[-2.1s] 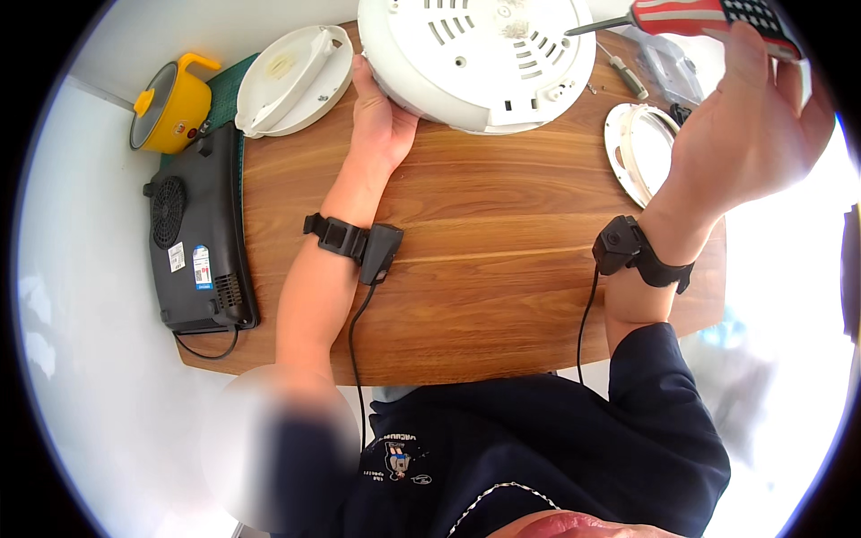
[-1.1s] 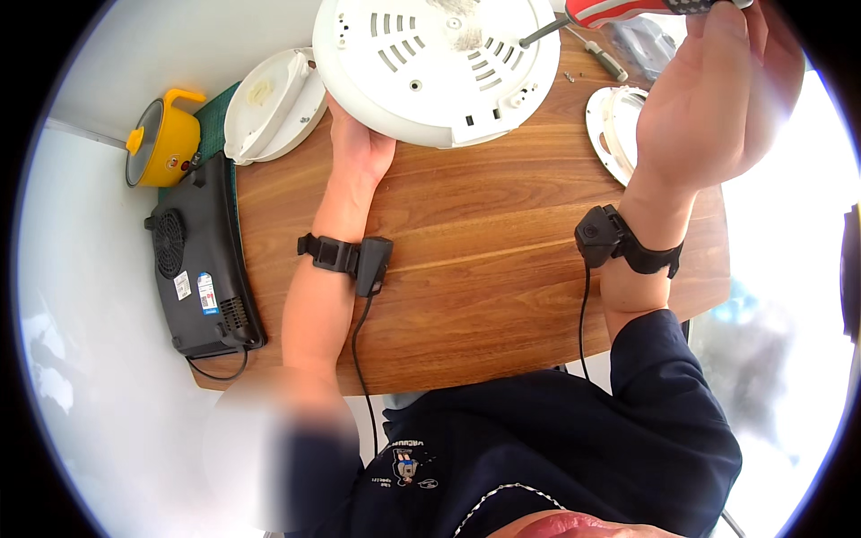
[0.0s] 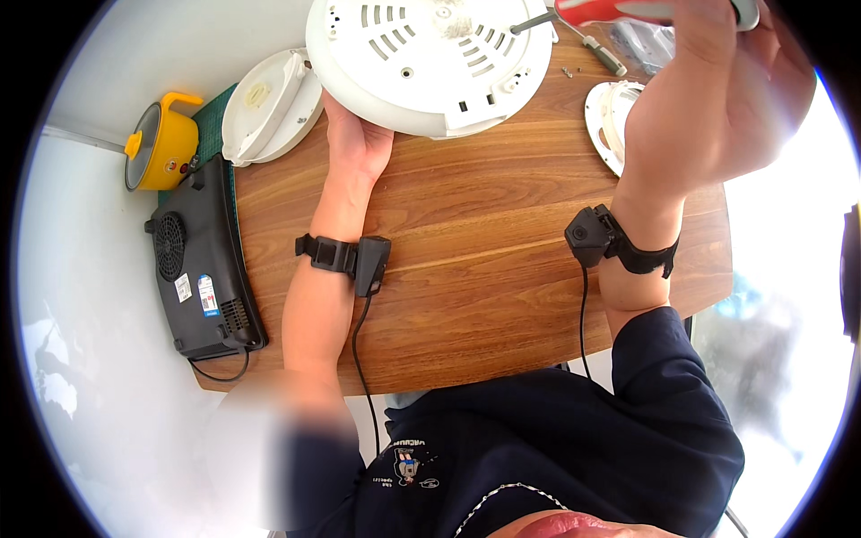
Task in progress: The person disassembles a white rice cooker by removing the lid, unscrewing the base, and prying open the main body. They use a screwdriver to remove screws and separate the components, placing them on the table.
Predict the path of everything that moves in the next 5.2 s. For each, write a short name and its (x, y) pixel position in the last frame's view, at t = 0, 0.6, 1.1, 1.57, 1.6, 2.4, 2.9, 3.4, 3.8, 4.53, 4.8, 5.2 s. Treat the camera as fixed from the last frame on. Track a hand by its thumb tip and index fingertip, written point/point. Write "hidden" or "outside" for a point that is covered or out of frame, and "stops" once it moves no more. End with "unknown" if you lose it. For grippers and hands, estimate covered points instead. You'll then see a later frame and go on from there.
stars-and-stripes screwdriver: (608, 7) outside (608, 1) (610, 3) (609, 2) (619, 7) (614, 0) outside outside outside stops

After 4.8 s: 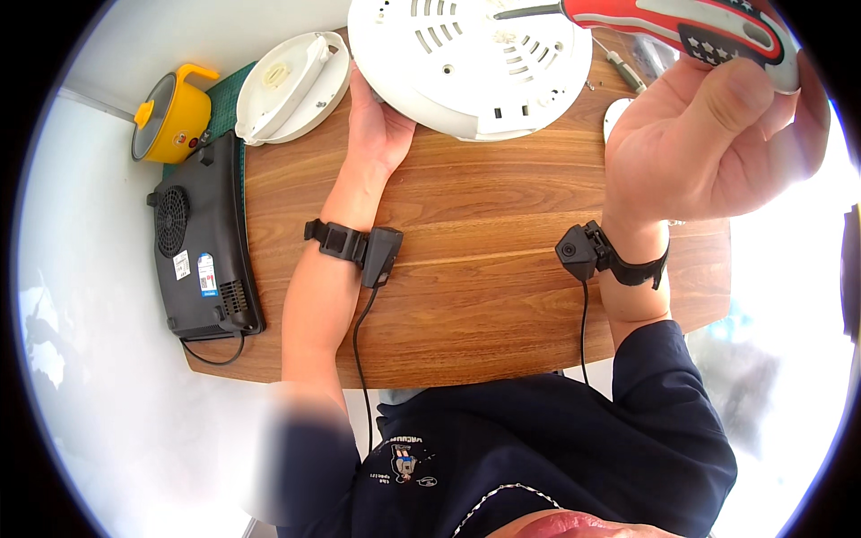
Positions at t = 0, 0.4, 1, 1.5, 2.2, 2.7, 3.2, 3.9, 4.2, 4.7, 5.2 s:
white rice cooker body: (470, 51) (471, 52) (473, 52) (474, 52) (486, 59) (485, 53) (484, 52) (483, 51) (482, 50) (480, 49) (471, 39)
stars-and-stripes screwdriver: (646, 13) (647, 13) (649, 12) (646, 9) (668, 37) (652, 18) (650, 9) (649, 7) (653, 12) (648, 8) (727, 94)

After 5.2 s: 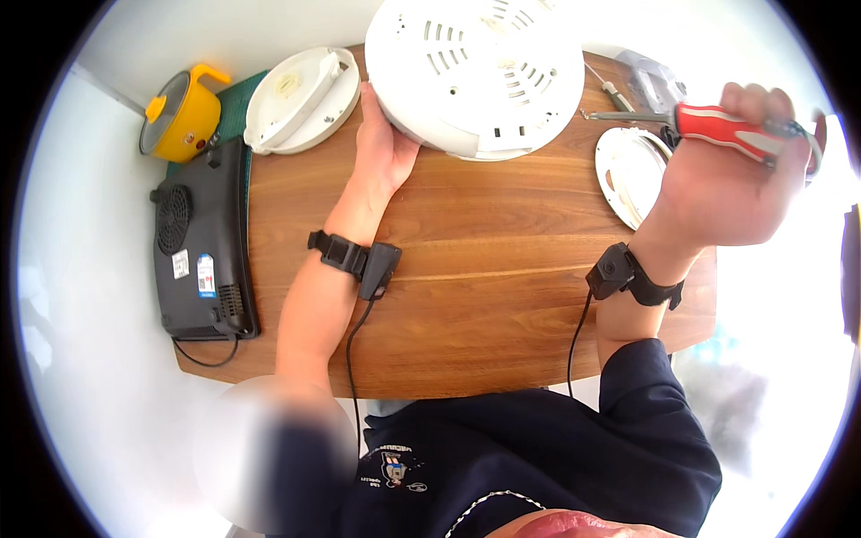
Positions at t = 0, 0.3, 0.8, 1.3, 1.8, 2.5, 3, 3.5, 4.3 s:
white rice cooker body: (474, 67) (452, 74) (449, 65) (435, 65) (433, 72) (443, 78) (473, 68) (469, 76) (481, 82)
stars-and-stripes screwdriver: (706, 124) (638, 155) (448, 308) (417, 315) (405, 312) (455, 292) (690, 145) (657, 127) (666, 87)
left hand: (365, 86)/(406, 71) (366, 86)/(392, 74) (367, 86)/(390, 77) (371, 79)/(393, 73) (368, 77)/(394, 72) (368, 80)/(393, 73) (372, 79)/(401, 72) (385, 84)/(395, 70) (365, 82)/(411, 71)
right hand: (795, 153)/(805, 119) (751, 200)/(731, 199) (462, 435)/(475, 424) (485, 419)/(490, 411) (468, 421)/(481, 417) (463, 409)/(489, 408) (796, 219)/(771, 177) (774, 175)/(742, 138) (773, 103)/(762, 42)

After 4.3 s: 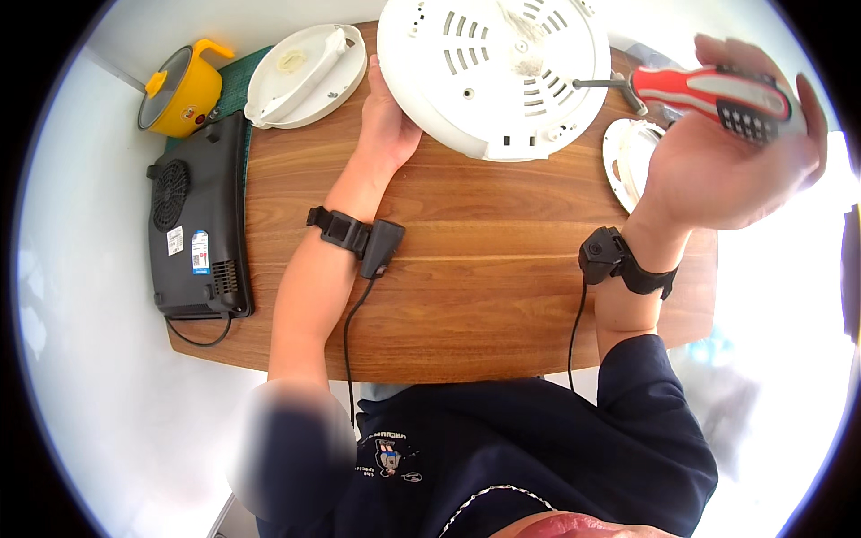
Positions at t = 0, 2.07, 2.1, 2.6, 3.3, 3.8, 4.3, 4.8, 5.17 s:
white rice cooker body: (492, 67) (454, 64) (456, 65) (456, 76) (464, 77) (466, 84) (464, 78) (434, 84) (429, 87)
stars-and-stripes screwdriver: (683, 90) hidden hidden (657, 73) (559, 120) (557, 142) stops
gray-handled flathead screwdriver: (619, 78) (619, 78) (619, 78) (619, 78) (619, 78) (619, 78) (616, 84) (642, 46) (699, 84)
left hand: (374, 60)/(421, 52) (403, 3)/(377, 11) (402, 3)/(377, 11) (396, 40)/(359, 36) (457, 135)/(400, 122) (470, 151)/(421, 135) (451, 134)/(398, 120) (369, 57)/(333, 57) (331, 33)/(333, 39)
right hand: (789, 121)/(783, 62) (723, 58)/(707, 60) (747, 79)/(724, 75) (557, 43)/(581, 39) (513, 91)/(532, 82) (582, 70)/(599, 73) (613, 100)/(618, 93) (647, 52)/(653, 46) (785, 114)/(752, 69)

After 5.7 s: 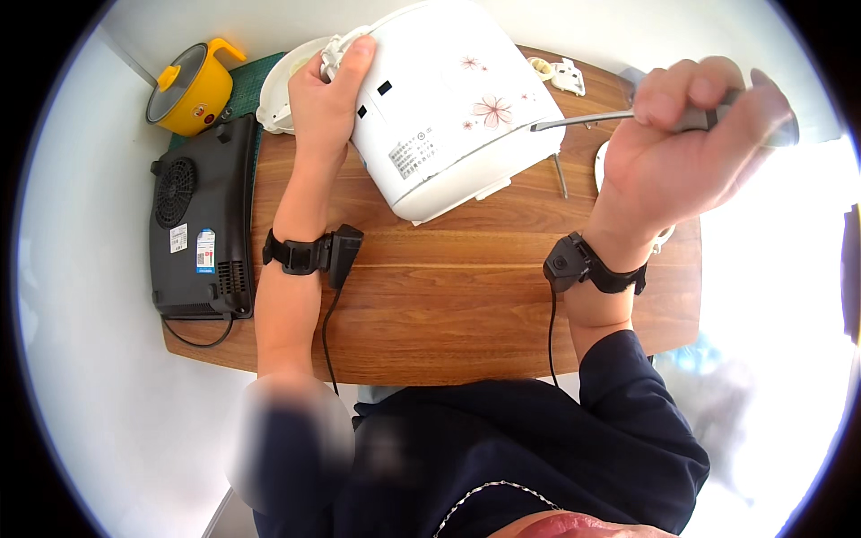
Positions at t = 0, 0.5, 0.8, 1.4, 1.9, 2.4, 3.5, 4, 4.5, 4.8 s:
white rice cooker body: (451, 108) (453, 110) (453, 107) (461, 121) (455, 106) (452, 117) (461, 120) (462, 118) (457, 122) (454, 125)
gray-handled flathead screwdriver: (666, 114) (667, 95) (661, 95) (567, 93) (640, 83) (614, 71) (651, 103) (689, 151) (684, 159) (616, 133)
left hand: (368, 41)/(371, 51) (385, 43)/(383, 49) (389, 44)/(386, 50) (399, 43)/(392, 51) (383, 39)/(384, 49) (391, 34)/(389, 47) (399, 52)/(384, 53) (366, 62)/(369, 57) (350, 63)/(359, 62) (350, 68)/(355, 57)
right hand: (778, 108)/(746, 75) (715, 24)/(772, 56) (699, 13)/(761, 41) outside outside/(744, 17) unknown

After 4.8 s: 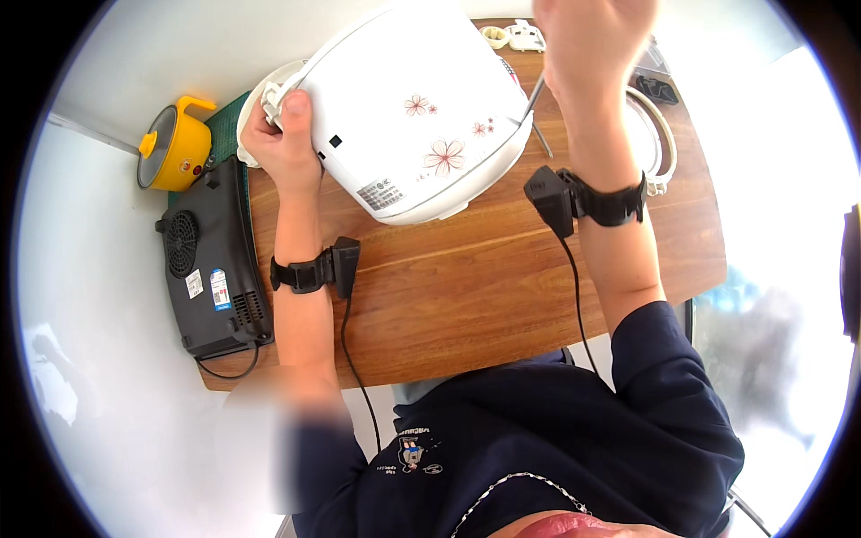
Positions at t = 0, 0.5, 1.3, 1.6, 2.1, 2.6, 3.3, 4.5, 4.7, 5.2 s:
white rice cooker body: (412, 113) (411, 111) (402, 95) (405, 97) (406, 100) (400, 102) (394, 101) (406, 98) (415, 103) (427, 82)
gray-handled flathead screwdriver: (548, 65) (520, 72) (571, 144) (537, 131) (514, 202) (448, 239) (311, 113) (395, 61) (469, 29) outside
left hand: (294, 91)/(301, 79) (301, 92)/(304, 81) (299, 59)/(307, 71) (310, 52)/(322, 70) (325, 55)/(329, 64) (312, 45)/(330, 71) (322, 41)/(327, 83) (353, 49)/(363, 60) (383, 75)/(378, 65) (382, 72)/(386, 64)
right hand: outside outside (736, 229)/(717, 177) (706, 235)/(675, 177) (636, 355)/(679, 368) (570, 414)/(471, 288) (210, 65)/outside outside outside unknown

